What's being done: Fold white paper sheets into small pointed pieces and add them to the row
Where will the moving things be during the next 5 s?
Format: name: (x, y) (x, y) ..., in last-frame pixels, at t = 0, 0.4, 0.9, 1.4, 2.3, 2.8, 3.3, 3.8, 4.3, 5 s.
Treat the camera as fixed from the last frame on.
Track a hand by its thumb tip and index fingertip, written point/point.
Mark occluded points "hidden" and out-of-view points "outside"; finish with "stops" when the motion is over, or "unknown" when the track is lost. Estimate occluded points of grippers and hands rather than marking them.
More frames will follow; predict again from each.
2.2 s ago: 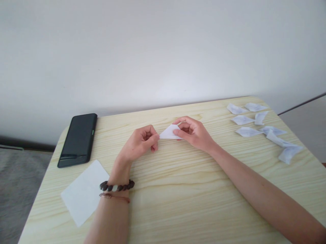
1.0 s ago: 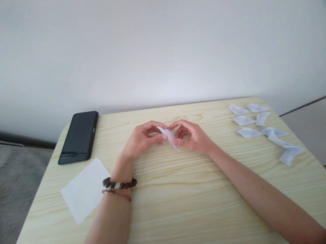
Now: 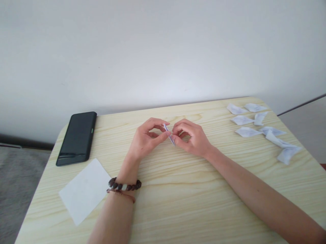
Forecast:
left hand: (171, 134)/(168, 125) (170, 132)/(170, 125) (168, 131)/(168, 125) (170, 132)/(171, 122) (169, 138)/(173, 124) (169, 132)/(171, 125) (171, 134)/(176, 127) (173, 134)/(174, 128) (173, 134)/(173, 125) (172, 130)/(167, 129)
right hand: (173, 138)/(174, 138) (175, 133)/(178, 139) (177, 132)/(178, 139) (178, 132)/(181, 142) (180, 132)/(172, 131) (179, 132)/(170, 132) (176, 132)/(179, 134) (176, 132)/(175, 131) (176, 134)/(171, 132) (178, 133)/(169, 129)

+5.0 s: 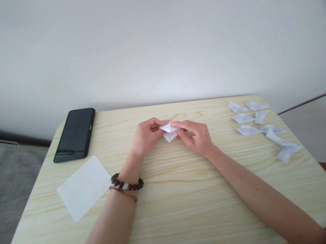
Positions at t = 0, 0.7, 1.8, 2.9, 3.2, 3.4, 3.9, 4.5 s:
right hand: (178, 130)/(169, 127) (179, 129)/(169, 129) (180, 129)/(177, 128) (182, 131)/(171, 129) (181, 130)/(170, 128) (180, 130)/(171, 129) (178, 129)/(176, 125) (179, 129)/(173, 127)

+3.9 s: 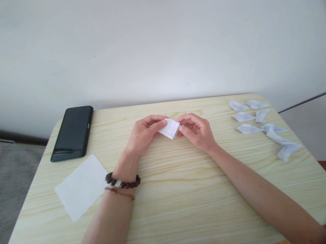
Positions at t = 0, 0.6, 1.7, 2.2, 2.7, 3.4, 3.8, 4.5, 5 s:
left hand: (168, 121)/(167, 120) (168, 123)/(169, 122) (170, 124)/(170, 124) (169, 123)/(168, 123) (170, 123)/(169, 123) (171, 123)/(168, 119) (172, 124)/(171, 122) (174, 125)/(170, 119) (174, 125)/(169, 116)
right hand: (179, 128)/(176, 123) (179, 127)/(173, 125) (180, 129)/(174, 126) (179, 127)/(175, 122) (176, 126)/(178, 129) (176, 127)/(176, 129) (176, 129)/(174, 130) (175, 127)/(177, 124) (175, 128)/(178, 126)

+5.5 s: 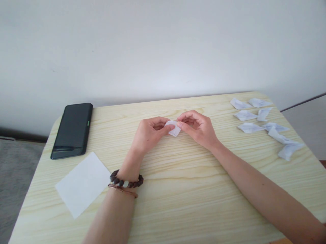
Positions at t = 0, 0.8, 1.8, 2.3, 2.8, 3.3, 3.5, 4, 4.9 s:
white folded paper piece: (173, 127) (173, 130) (171, 125) (170, 125) (171, 126) (172, 125) (172, 125) (169, 127) (169, 123)
left hand: (177, 126)/(174, 125) (174, 122)/(173, 125) (178, 133)/(172, 125) (177, 133)/(172, 122) (175, 125)/(177, 129) (174, 128)/(172, 116) (173, 134)/(174, 122) (170, 134)/(166, 124) (166, 128)/(170, 125)
right hand: (177, 124)/(178, 122) (176, 125)/(176, 123) (176, 124)/(177, 124) (176, 124)/(177, 123) (177, 124)/(177, 123) (177, 122)/(178, 122) (177, 122)/(178, 121) (177, 128)/(170, 122) (174, 128)/(169, 128)

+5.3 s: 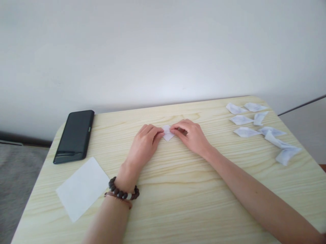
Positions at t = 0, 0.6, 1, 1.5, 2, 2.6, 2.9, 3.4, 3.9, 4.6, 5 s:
white folded paper piece: (168, 132) (167, 133) (165, 133) (165, 133) (166, 135) (167, 136) (167, 136) (168, 138) stops
left hand: (163, 134)/(164, 134) (163, 134)/(162, 135) (162, 135)/(163, 136) (161, 134)/(160, 134) (160, 134)/(159, 135) (162, 136)/(158, 138) (160, 136)/(160, 138) (162, 137)/(159, 140) (161, 138)/(159, 138) (162, 138)/(167, 134) (162, 139)/(167, 133)

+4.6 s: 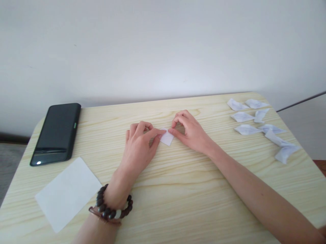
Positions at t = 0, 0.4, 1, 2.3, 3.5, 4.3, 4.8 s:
white folded paper piece: (167, 137) (167, 137) (164, 134) (166, 129) (164, 136) stops
left hand: (159, 135)/(164, 132) (159, 137)/(165, 131) (161, 135)/(161, 128) (156, 126)/(158, 122) (158, 134)/(161, 133) (156, 138)/(163, 137) (162, 137)/(159, 137)
right hand: (171, 129)/(173, 128) (172, 129)/(172, 128) (168, 133)/(170, 130) (173, 130)/(171, 131) (171, 135)/(166, 134) (177, 134)/(167, 136) (173, 136)/(167, 134)

